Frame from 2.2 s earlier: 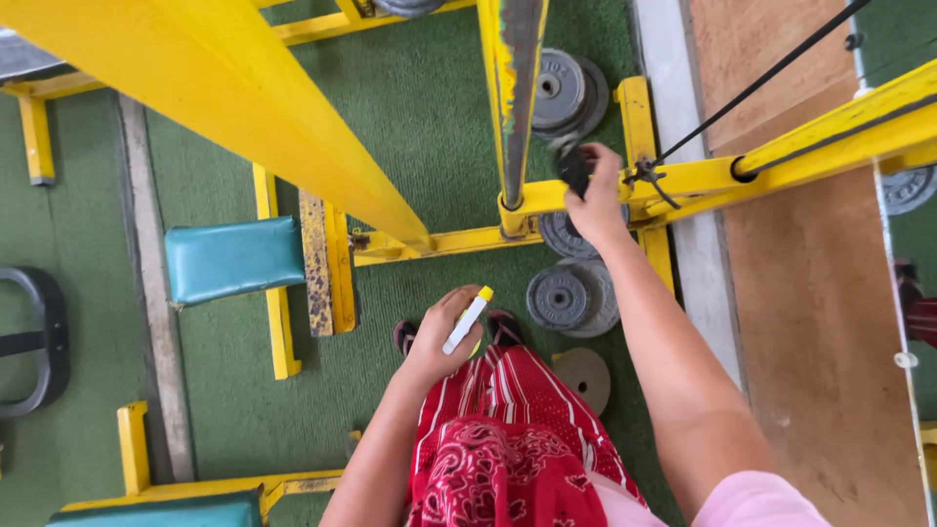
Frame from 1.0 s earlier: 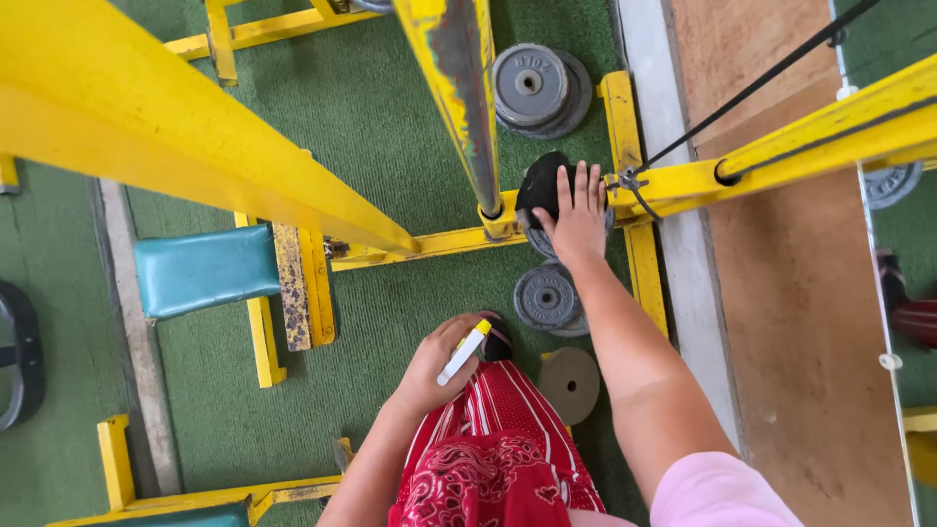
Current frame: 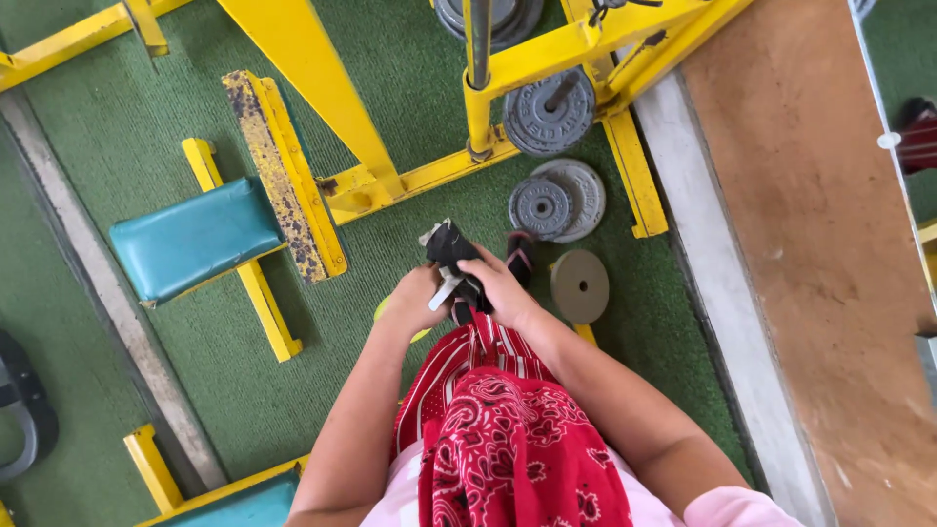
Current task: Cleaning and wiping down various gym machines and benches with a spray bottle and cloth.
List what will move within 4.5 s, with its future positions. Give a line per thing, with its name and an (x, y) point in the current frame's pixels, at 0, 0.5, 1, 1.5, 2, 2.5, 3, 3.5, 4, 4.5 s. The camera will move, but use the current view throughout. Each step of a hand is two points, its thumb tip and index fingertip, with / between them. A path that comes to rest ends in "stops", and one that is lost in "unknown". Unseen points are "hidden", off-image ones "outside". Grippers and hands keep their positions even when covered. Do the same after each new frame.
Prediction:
yellow spray bottle with white trigger head: (427, 300) (499, 252) (535, 225) (535, 218) (541, 217) (479, 240) (387, 320) (304, 358) (288, 347) (279, 335)
black cleaning cloth: (454, 256) (555, 212) (608, 70) (594, 64) (626, 75) (537, 161) (398, 267) (361, 258) (326, 247) (320, 198)
left hand: (451, 297)/(454, 289) (508, 259)/(511, 227) (549, 231)/(546, 197) (549, 223)/(546, 190) (552, 224)/(550, 188) (490, 247)/(483, 215) (398, 322)/(391, 307) (315, 360)/(307, 335) (301, 347)/(289, 321) (295, 334)/(285, 309)
right hand: (462, 265)/(451, 248) (576, 197)/(552, 197) (581, 113)/(583, 73) (593, 100)/(598, 55) (622, 103)/(624, 67) (556, 164)/(548, 152) (419, 274)/(405, 273) (368, 270)/(359, 265) (323, 274)/(320, 241) (329, 219)/(313, 193)

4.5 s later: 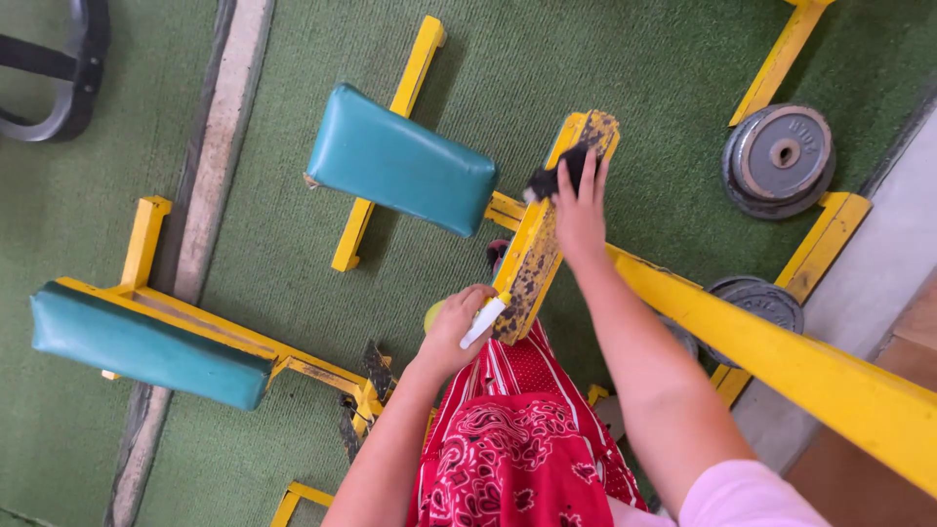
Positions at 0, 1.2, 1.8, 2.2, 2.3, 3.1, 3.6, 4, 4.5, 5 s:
yellow spray bottle with white trigger head: (474, 322) (474, 326) (474, 326) (477, 320) (477, 322) (465, 326) (431, 343) (401, 338) (380, 318) (374, 265)
black cleaning cloth: (562, 171) (550, 261) (603, 225) (617, 142) (623, 131) (573, 240) (494, 301) (434, 298) (553, 189) (471, 113)
left hand: (491, 331)/(494, 298) (484, 336)/(496, 305) (484, 336)/(496, 304) (490, 329)/(496, 296) (490, 329)/(495, 295) (477, 338)/(489, 303) (440, 350)/(448, 322) (410, 338)/(411, 319) (394, 323)/(389, 289) (390, 269)/(376, 231)
right hand: (554, 198)/(561, 162) (536, 283)/(547, 260) (615, 233)/(605, 234) (628, 134)/(616, 140) (636, 122)/(622, 132) (566, 261)/(566, 245) (512, 306)/(503, 286) (456, 305)/(440, 284) (559, 208)/(563, 187) (459, 144)/(462, 108)

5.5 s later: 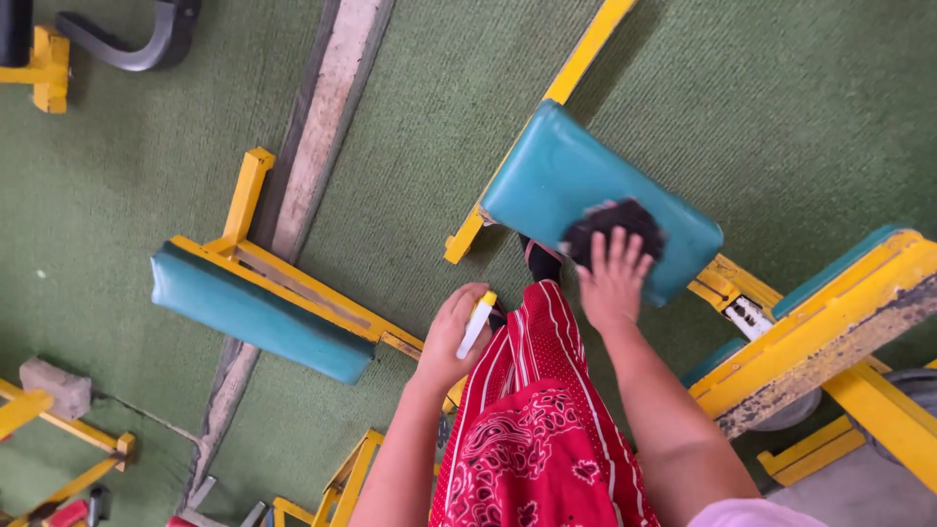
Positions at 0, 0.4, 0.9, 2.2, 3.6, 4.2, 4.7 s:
yellow spray bottle with white trigger head: (474, 326) (471, 326) (464, 335) (553, 297) (433, 281) (232, 241) (203, 106)
black cleaning cloth: (612, 231) (619, 178) (610, 219) (724, 193) (488, 231) (303, 171) (248, 43)
left hand: (485, 332)/(485, 292) (482, 329)/(486, 293) (471, 339)/(483, 304) (561, 300)/(573, 265) (442, 289)/(449, 257) (243, 241)/(250, 220) (210, 107)/(212, 92)
right hand: (580, 270)/(601, 235) (595, 201)/(611, 170) (614, 259)/(585, 222) (713, 219)/(729, 184) (519, 233)/(498, 215) (318, 153)/(294, 134) (257, 33)/(249, 35)

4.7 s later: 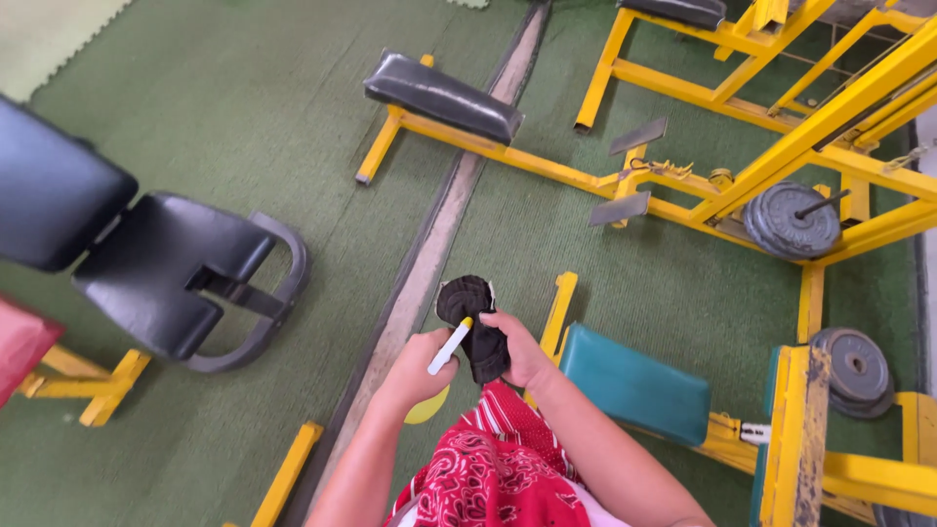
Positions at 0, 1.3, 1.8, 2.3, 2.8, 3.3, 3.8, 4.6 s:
yellow spray bottle with white trigger head: (444, 357) (759, 216) (794, 159) (896, 161) outside outside outside outside
black cleaning cloth: (474, 322) (824, 226) (854, 182) outside outside outside outside outside
left hand: (451, 358)/(450, 349) (766, 219)/(773, 213) (788, 168)/(811, 169) (903, 170)/(924, 163) outside outside outside outside
right hand: (486, 317)/(474, 318) (863, 233)/(835, 211) (888, 192)/(867, 172) outside outside outside outside outside

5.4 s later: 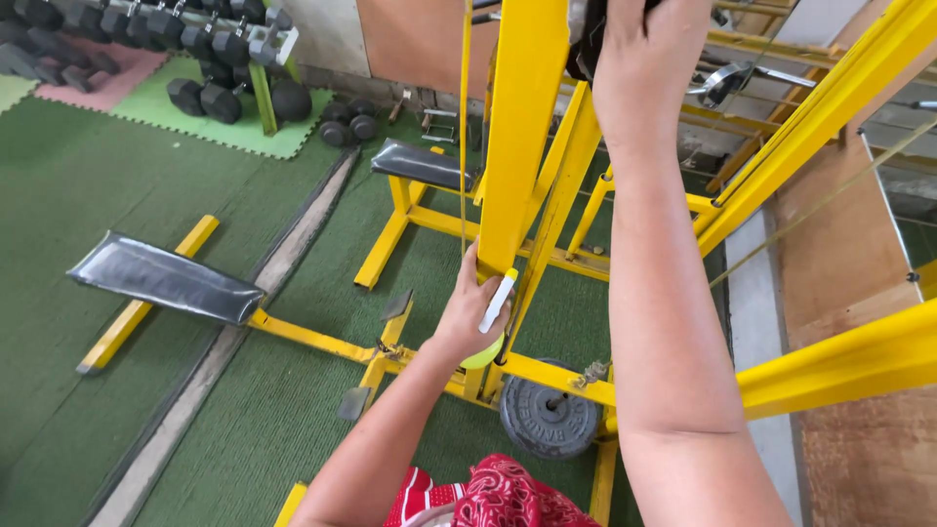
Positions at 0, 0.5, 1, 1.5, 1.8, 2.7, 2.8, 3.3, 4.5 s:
yellow spray bottle with white trigger head: (493, 313) (489, 304) (486, 308) (491, 306) (473, 315) (449, 422) (451, 423) (486, 432) (514, 414)
black cleaning cloth: (589, 41) (545, 230) (516, 335) (512, 387) (503, 376) (491, 426) (498, 426) (591, 369) (571, 383)
left hand: (504, 303)/(506, 289) (498, 301)/(507, 275) (489, 304)/(502, 283) (495, 301)/(510, 282) (478, 314)/(495, 296) (449, 430)/(459, 421) (452, 433)/(467, 419) (490, 440)/(503, 418) (517, 420)/(525, 400)
right hand: outside (541, 222)/(558, 202) (513, 329)/(528, 313) (511, 372)/(519, 356) (517, 377)/(518, 359) (500, 429)/(491, 419) (511, 431)/(499, 418) (583, 387)/(594, 367) (574, 400)/(574, 386)

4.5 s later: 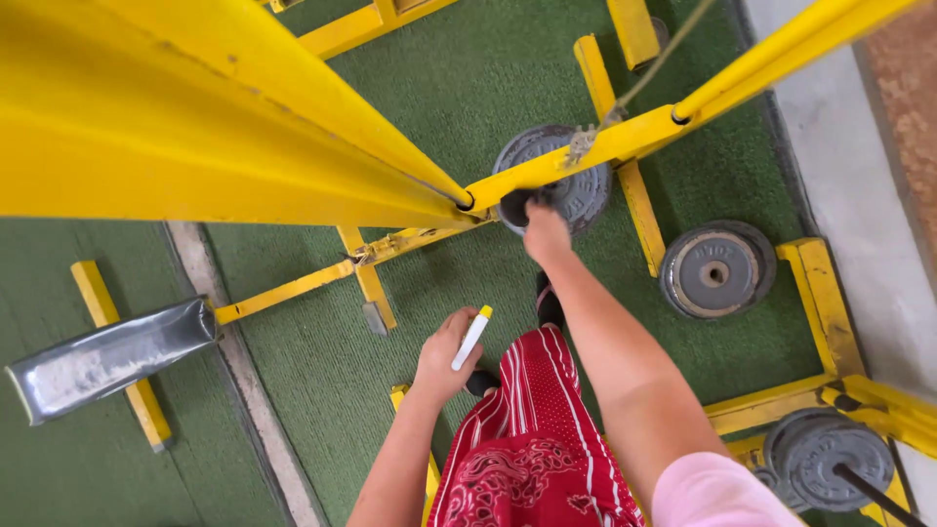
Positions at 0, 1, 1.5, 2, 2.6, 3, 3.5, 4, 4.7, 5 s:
yellow spray bottle with white trigger head: (470, 341) (515, 338) (522, 329) (513, 332) (529, 411) (561, 436) (708, 507) (811, 499) (702, 450) (711, 469)
black cleaning cloth: (521, 206) (603, 182) (558, 174) (534, 238) (574, 406) (643, 394) hidden outside (749, 189) (699, 211)
left hand: (477, 347)/(475, 315) (525, 340)/(522, 307) (531, 331)/(524, 300) (523, 334)/(519, 305) (541, 414)/(548, 396) (574, 446)/(587, 425) (742, 515)/(752, 483) (846, 503)/(853, 459) (724, 460)/(718, 426) (731, 475)/(719, 429)
right hand: (532, 226)/(526, 207) (610, 206)/(607, 175) (561, 207)/(547, 173) (553, 244)/(541, 225) (598, 401)/(570, 372) (681, 393)/(662, 356) unknown

